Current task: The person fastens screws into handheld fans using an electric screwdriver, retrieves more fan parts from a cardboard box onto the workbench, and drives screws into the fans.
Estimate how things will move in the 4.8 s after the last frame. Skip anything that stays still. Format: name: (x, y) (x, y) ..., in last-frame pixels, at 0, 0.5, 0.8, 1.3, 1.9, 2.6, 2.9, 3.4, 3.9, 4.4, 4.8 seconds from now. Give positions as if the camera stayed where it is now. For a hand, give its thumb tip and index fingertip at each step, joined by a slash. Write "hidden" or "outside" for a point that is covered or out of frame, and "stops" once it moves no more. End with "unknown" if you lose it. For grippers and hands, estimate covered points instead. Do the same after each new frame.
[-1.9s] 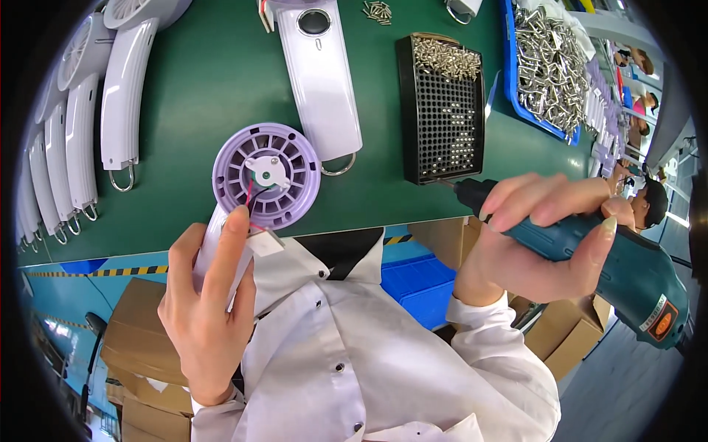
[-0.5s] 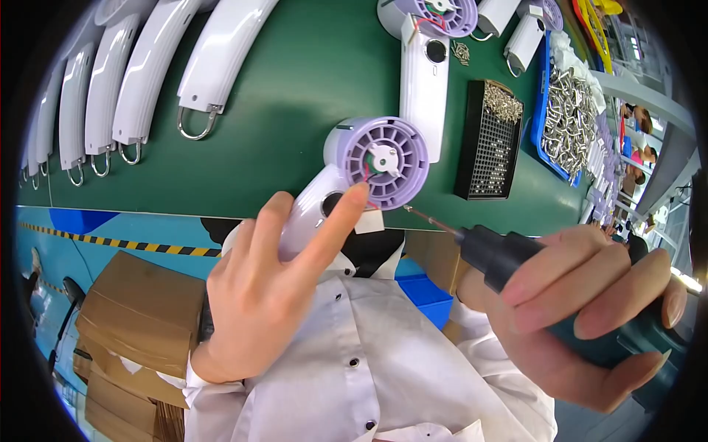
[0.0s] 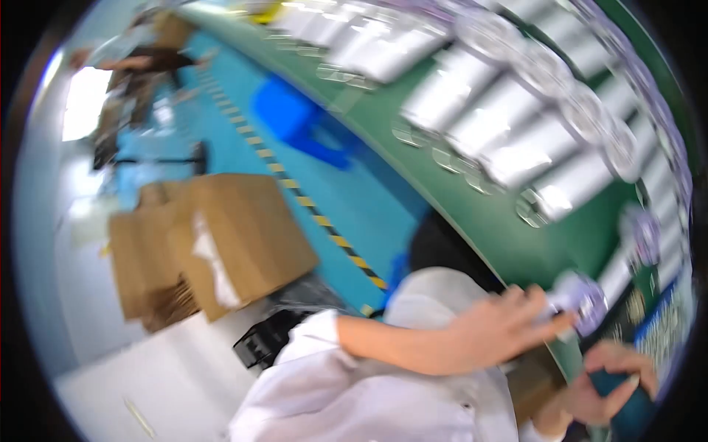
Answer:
teal electric screwdriver: (619, 398) (622, 399) hidden (620, 431) (625, 415) (624, 415) (604, 418) (603, 396) (590, 408) (602, 441) (618, 418)
lavender handheld fan: (562, 304) (569, 306) (560, 268) (610, 221) (603, 243) stops
lavender handheld fan: (581, 182) (581, 182) (581, 182) (581, 182) (554, 159) (543, 216) (563, 244) (565, 242) (569, 245) (556, 227) (499, 326)
left hand: (522, 328)/(572, 312) (517, 325)/(571, 311) (510, 296)/(568, 274) (584, 247)/(609, 197) (553, 193)/(536, 157) (540, 264)/(541, 231) (556, 285)/(557, 243) (556, 287)/(557, 244) (557, 294)/(557, 246) (547, 276)/(550, 235) (485, 337)/(507, 314)
right hand: (631, 391)/(628, 374) (618, 373)/(623, 357) unknown

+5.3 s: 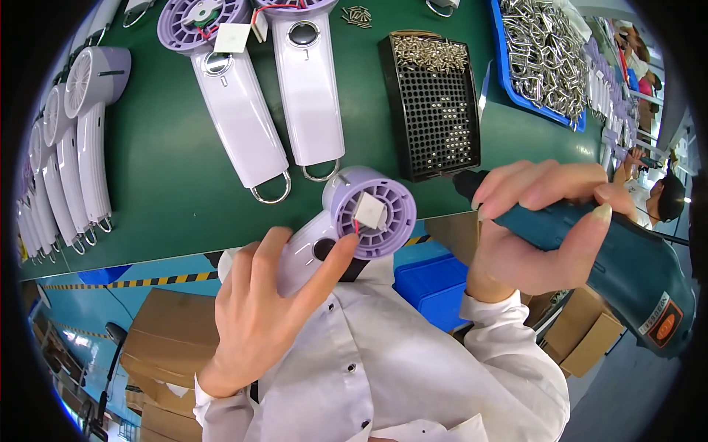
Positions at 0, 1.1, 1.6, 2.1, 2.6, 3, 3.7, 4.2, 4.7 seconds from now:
teal electric screwdriver: (592, 241) (591, 227) (592, 230) (592, 234) (595, 236) (577, 325) (551, 341) (561, 282) (590, 313)
lavender handheld fan: (330, 238) (332, 236) (332, 235) (332, 234) (332, 234) (337, 231) (339, 234) (342, 234) (343, 226)
right hand: (609, 235)/(614, 180) (613, 206)/(609, 177) (615, 209)/(603, 179) (615, 212)/(594, 184) (618, 217)/(601, 174) (631, 399)/(675, 323) (603, 405)/(654, 323) (606, 310)/(611, 226) (640, 384)/(676, 303)

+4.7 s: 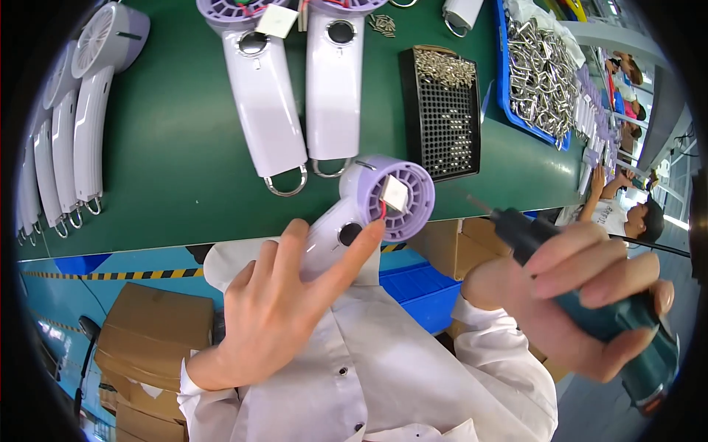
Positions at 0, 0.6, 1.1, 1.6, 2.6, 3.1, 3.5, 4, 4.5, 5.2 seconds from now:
teal electric screwdriver: (586, 298) (585, 228) (580, 287) (563, 308) (582, 221) (580, 218) (587, 246) (587, 288) (558, 263) (635, 315)
lavender handheld fan: (351, 223) (353, 210) (355, 209) (361, 209) (353, 210) (355, 210) (357, 210) (361, 209) (364, 207) (314, 249)
left hand: (298, 266)/(367, 221) (298, 259)/(368, 208) (303, 259)/(373, 209) (303, 258)/(378, 205) (298, 259)/(368, 209) unknown
right hand: (634, 355)/(659, 282) (602, 216)/(603, 178) (640, 323)/(652, 257) (586, 376)/(619, 278) (608, 221)/(611, 172) (602, 212)/(598, 169) (633, 269)/(638, 213) (645, 381)/(691, 255) (609, 314)/(621, 190) (646, 374)/(671, 334)

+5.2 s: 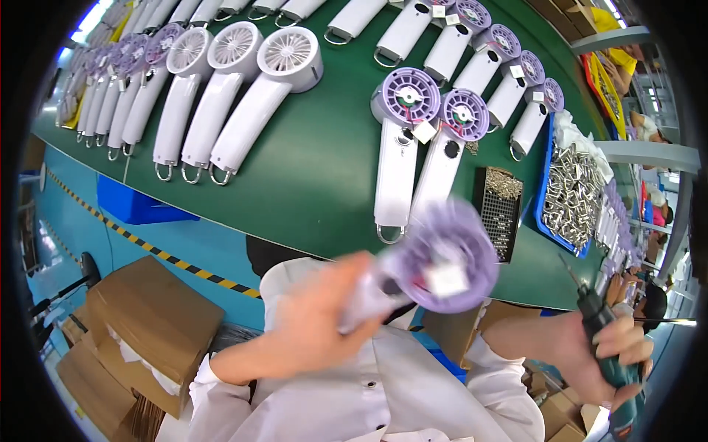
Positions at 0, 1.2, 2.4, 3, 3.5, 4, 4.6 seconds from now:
teal electric screwdriver: (608, 354) (587, 280) (447, 339) (407, 347) (563, 343) (577, 295) (574, 314)
lavender handheld fan: (404, 276) (347, 124) stops
lavender handheld fan: (260, 102) (241, 115) (310, 197) (315, 195) (268, 202) (373, 274) (413, 271)
left hand: (373, 300)/(374, 249) (245, 153)/(222, 145) (337, 237)/(327, 207) (340, 237)/(328, 207) (302, 244)/(272, 215) (345, 294)/(361, 265) (363, 291)/(427, 273)
right hand: (623, 399)/(642, 361) (586, 257)/(593, 243) (504, 400)/(505, 315) (417, 390)/(430, 325) (598, 367)/(611, 323) (589, 275)/(585, 259) (612, 334)/(616, 288)

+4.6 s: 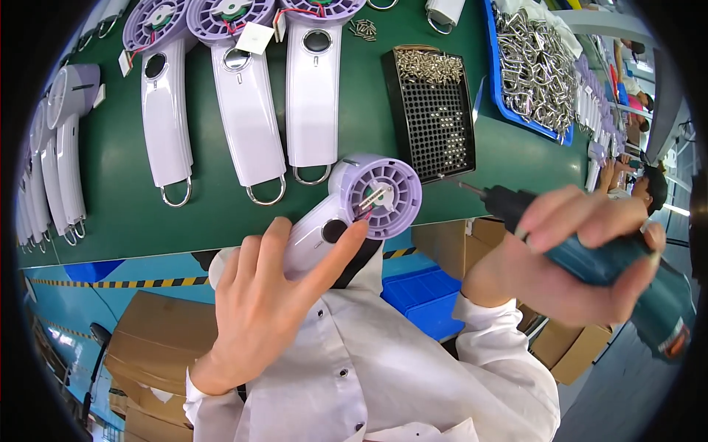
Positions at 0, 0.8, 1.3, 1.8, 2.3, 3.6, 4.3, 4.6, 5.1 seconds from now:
teal electric screwdriver: (586, 260) (559, 249) (580, 273) (583, 198) (590, 199) (549, 303) (581, 210) (577, 205) (581, 211)
lavender handheld fan: (337, 221) (348, 224) (350, 220) (339, 213) (343, 211) (359, 205) (342, 208) stops
left hand: (287, 266)/(349, 222) (295, 270)/(360, 223) (300, 267)/(363, 220) (305, 260)/(360, 211) (302, 259)/(361, 208) (311, 257)/(371, 200) (303, 258)/(360, 206) stops
right hand: (645, 292)/(655, 223) (601, 269)/(598, 188) (632, 333)/(659, 238) (605, 178)/(592, 156) (598, 167)/(575, 150) (534, 343)/(563, 261) (610, 199)/(605, 158) (604, 192)/(590, 159) (606, 201)/(597, 167)

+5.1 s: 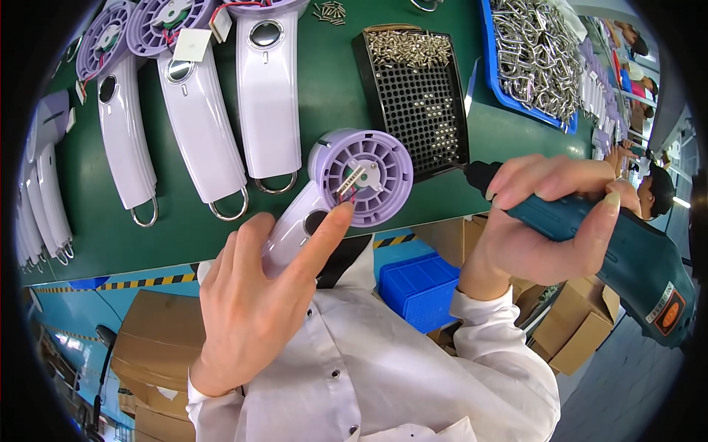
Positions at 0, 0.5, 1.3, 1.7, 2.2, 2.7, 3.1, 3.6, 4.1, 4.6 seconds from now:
teal electric screwdriver: (592, 230) (593, 223) (602, 332) (544, 315) (565, 400) (645, 282) (621, 262) (609, 213) (607, 239) (516, 409)
lavender handheld fan: (321, 212) (322, 209) (342, 204) (342, 204) (345, 195) (118, 154) (116, 102) (79, 142) (79, 142) hidden
lavender handheld fan: (48, 164) (48, 164) (48, 164) (48, 164) (48, 164) (48, 164) (48, 164) (51, 164) hidden (175, 150)
left hand: (285, 262)/(338, 211) (287, 258)/(334, 209) (289, 260)/(348, 202) (301, 256)/(348, 203) (306, 258)/(351, 198) (131, 211)/(71, 200) (115, 134)/(81, 124) (64, 185)/(54, 185) unknown
right hand: (622, 220)/(615, 179) (623, 206)/(596, 173) unknown

